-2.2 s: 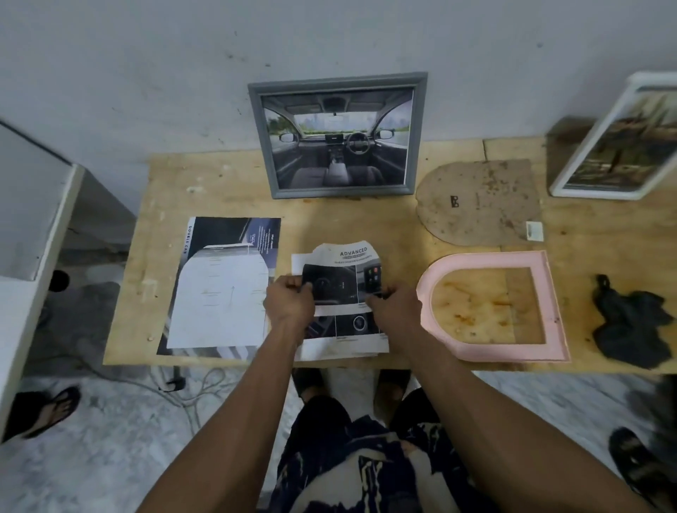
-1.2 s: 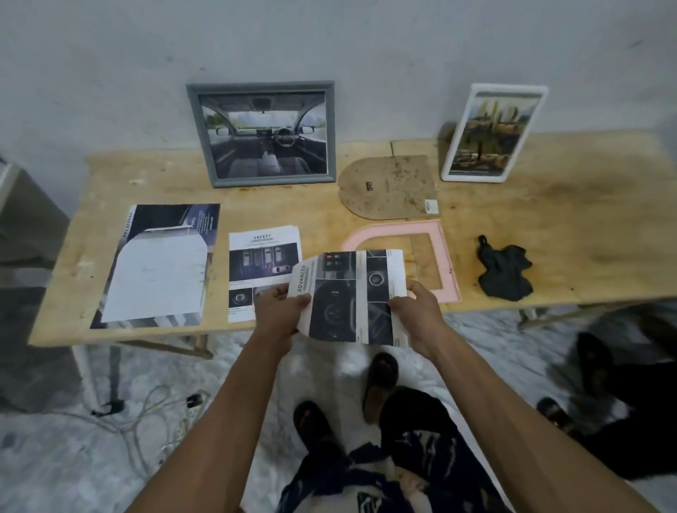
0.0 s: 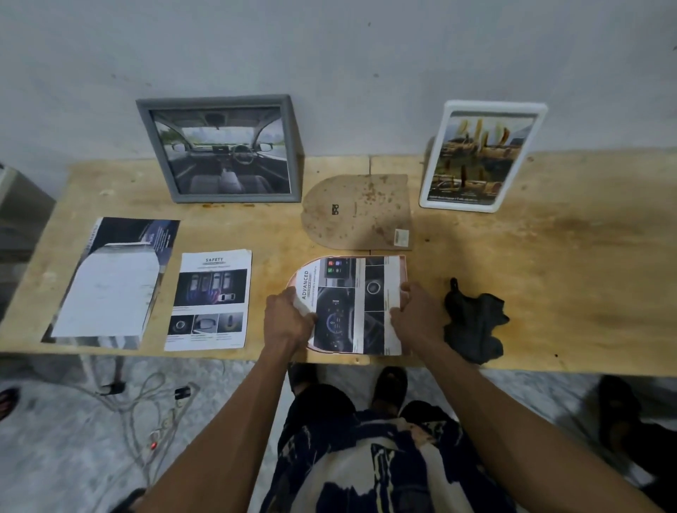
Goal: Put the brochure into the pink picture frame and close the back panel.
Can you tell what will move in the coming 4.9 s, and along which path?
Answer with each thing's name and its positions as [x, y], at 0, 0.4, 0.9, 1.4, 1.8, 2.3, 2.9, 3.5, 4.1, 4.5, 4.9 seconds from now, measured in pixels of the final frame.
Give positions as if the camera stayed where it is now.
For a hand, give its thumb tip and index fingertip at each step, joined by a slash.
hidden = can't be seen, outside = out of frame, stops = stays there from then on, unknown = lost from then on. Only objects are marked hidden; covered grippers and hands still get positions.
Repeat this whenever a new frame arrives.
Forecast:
arch-cut car brochure: [350, 304] [351, 307] [348, 306] [355, 328] [355, 328] [355, 328] [355, 328] [355, 328] [355, 328] hidden hidden
pink arched picture frame: [350, 306] [350, 306] [350, 306] [350, 306] [350, 306] [350, 306] [350, 306] [290, 303] [291, 297] [345, 304] [344, 304]
arched brown back panel: [357, 212] [357, 212] [357, 212] [356, 211] [358, 212] [357, 216] [370, 291] [388, 308] [372, 305] [351, 304] [346, 303]
left hand: [316, 315]/[294, 295] [326, 320]/[301, 287] [330, 319]/[304, 288] [321, 234]/[296, 227] [321, 217]/[314, 224] [315, 227]/[306, 226] [326, 314]/[304, 300] [289, 315]/[272, 300] [297, 316]/[286, 294] [282, 308]/[282, 295] [316, 314]/[290, 296]
right hand: [397, 309]/[400, 290] [381, 312]/[386, 281] [375, 316]/[380, 289] [394, 243]/[404, 238] [394, 227]/[416, 222] [408, 223]/[416, 215] [409, 286]/[435, 270] [418, 316]/[449, 291] [403, 315]/[430, 288] [384, 315]/[408, 289] [377, 323]/[403, 288]

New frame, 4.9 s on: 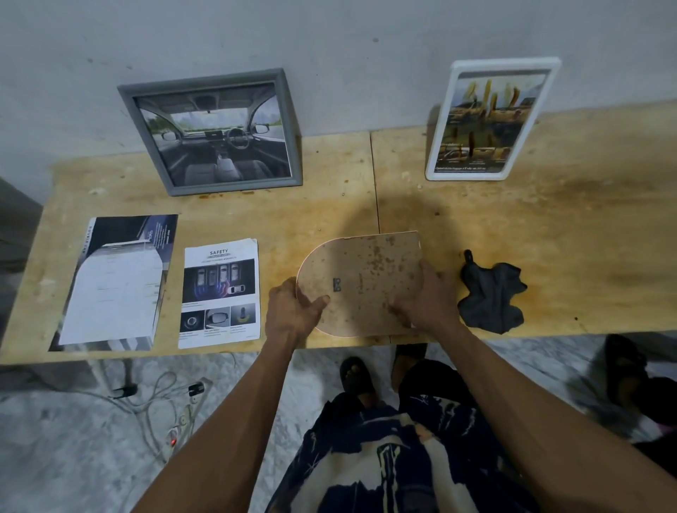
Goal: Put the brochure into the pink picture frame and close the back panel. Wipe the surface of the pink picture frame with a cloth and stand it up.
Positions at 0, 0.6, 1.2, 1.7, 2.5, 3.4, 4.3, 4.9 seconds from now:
arch-cut car brochure: hidden hidden hidden hidden hidden [377, 250] [374, 267] [374, 268]
pink arched picture frame: [359, 286] [361, 284] [361, 284] [361, 284] [364, 272] [377, 254] [374, 270] [375, 271]
left hand: [332, 298]/[303, 282] [352, 324]/[311, 285] [353, 322]/[327, 267] [354, 313]/[302, 284] [309, 272]/[303, 275] [322, 267]/[323, 270] [340, 293]/[324, 277] [340, 292]/[323, 275]
right hand: [394, 302]/[417, 264] [392, 317]/[403, 276] [384, 306]/[396, 255] [389, 309]/[391, 281] [369, 317]/[372, 289] [441, 246]/[442, 239] [411, 273]/[418, 261] [472, 282]/[478, 266]

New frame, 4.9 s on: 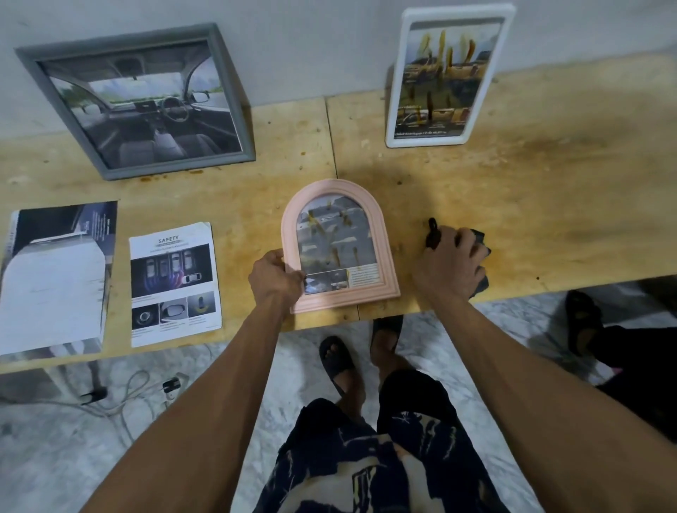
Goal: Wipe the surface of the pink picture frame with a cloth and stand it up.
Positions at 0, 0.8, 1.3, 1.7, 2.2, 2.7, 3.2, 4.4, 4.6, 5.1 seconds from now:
black cloth: [461, 254] [351, 195] [345, 200] [324, 204] [310, 228] [311, 268] [358, 275] [307, 265] [311, 284] [369, 274]
left hand: [304, 272]/[285, 255] [285, 245]/[276, 224] stops
right hand: [436, 250]/[442, 233] [354, 202]/[357, 188] [346, 223]/[347, 197] [333, 218]/[322, 204] [313, 233]/[306, 227] [316, 268]/[316, 268] [338, 262]/[344, 260] [302, 248]/[306, 252] [307, 270]/[309, 274] [356, 257]/[361, 257]

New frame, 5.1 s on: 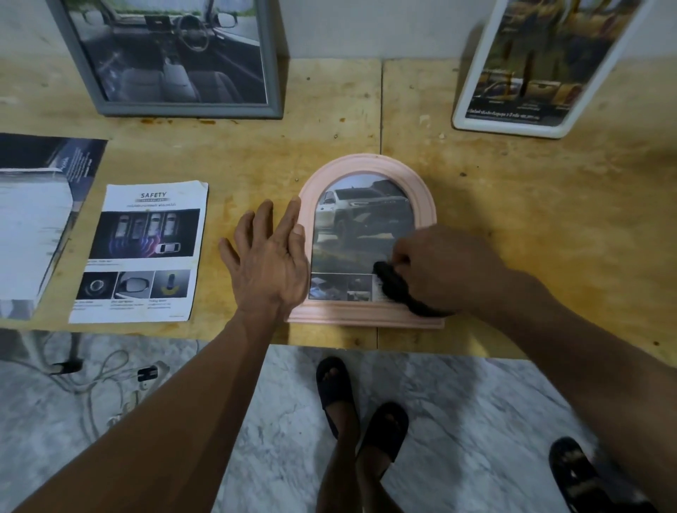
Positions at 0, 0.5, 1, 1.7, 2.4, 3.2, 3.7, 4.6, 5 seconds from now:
black cloth: [404, 287] [369, 211] [366, 287] [388, 206] [322, 248] [397, 264] [371, 267] [431, 314] [437, 285]
right hand: [389, 260]/[396, 262] [373, 213]/[366, 197] [368, 274]/[372, 275] [395, 212]/[399, 203] [325, 232]/[319, 231] [393, 254]/[390, 242] [376, 250]/[368, 243] [440, 313]/[440, 307] [445, 289]/[448, 286]

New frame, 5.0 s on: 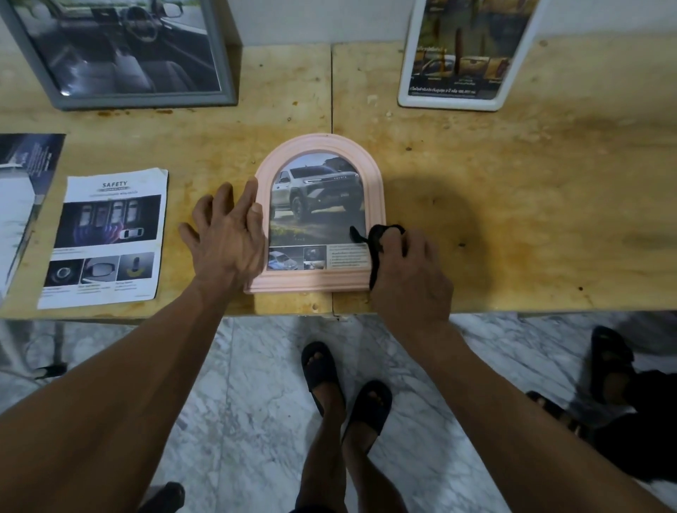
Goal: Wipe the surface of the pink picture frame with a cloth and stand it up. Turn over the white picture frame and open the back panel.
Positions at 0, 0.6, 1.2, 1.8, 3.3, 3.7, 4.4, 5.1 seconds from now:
arch-cut car brochure: [317, 213] [317, 213] [317, 210] [318, 189] [312, 11] [315, 4] outside outside
pink arched picture frame: [318, 216] [318, 216] [317, 214] [318, 193] [310, 6] outside outside outside
black cloth: [383, 249] [443, 220] [457, 234] stops
left hand: [253, 205]/[250, 180] [253, 203]/[249, 178] [233, 194]/[238, 217] [232, 205]/[234, 187] [240, 25]/[230, 5] [254, 20]/outside [261, 44]/[247, 35] [422, 14]/outside
right hand: [390, 252]/[393, 249] [453, 215]/[464, 200] [385, 220]/[387, 221] [389, 221]/[400, 202] [377, 15]/[382, 4] [367, 26]/[373, 3] [376, 40]/[391, 21] [547, 20]/outside

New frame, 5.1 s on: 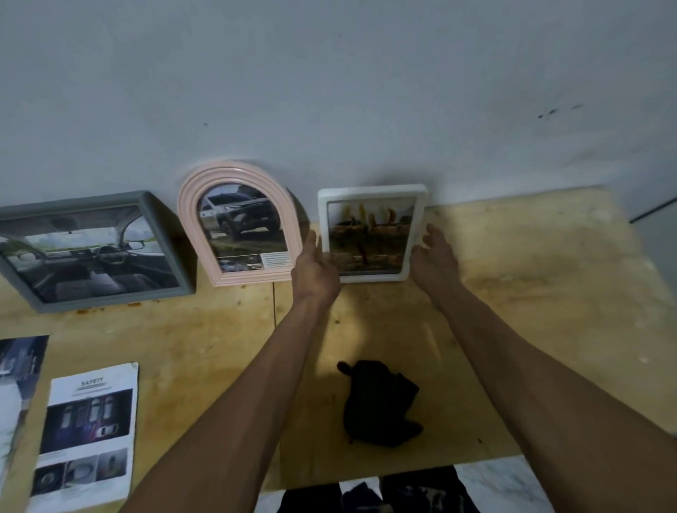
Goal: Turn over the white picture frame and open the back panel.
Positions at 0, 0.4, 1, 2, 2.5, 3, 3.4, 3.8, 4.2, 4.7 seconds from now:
white picture frame: [370, 234] [372, 250] [225, 354] [253, 422] [255, 420] [256, 416] [256, 416] [258, 417] stops
left hand: [325, 253]/[315, 228] [327, 248]/[330, 252] [160, 389]/[179, 382] [186, 469]/[188, 458] [191, 462]/[196, 454] [218, 411]/[200, 393] [213, 395]/[192, 381] [212, 397]/[203, 399] [220, 424]/[203, 430] [212, 425]/[192, 436]
right hand: [417, 246]/[428, 222] [422, 236]/[413, 235] [281, 366]/[272, 365] [276, 478]/[292, 436] [292, 454]/[304, 421] [290, 448]/[306, 394] [290, 448]/[310, 390] [292, 449]/[310, 391] [294, 450]/[312, 389] [298, 449]/[309, 397]

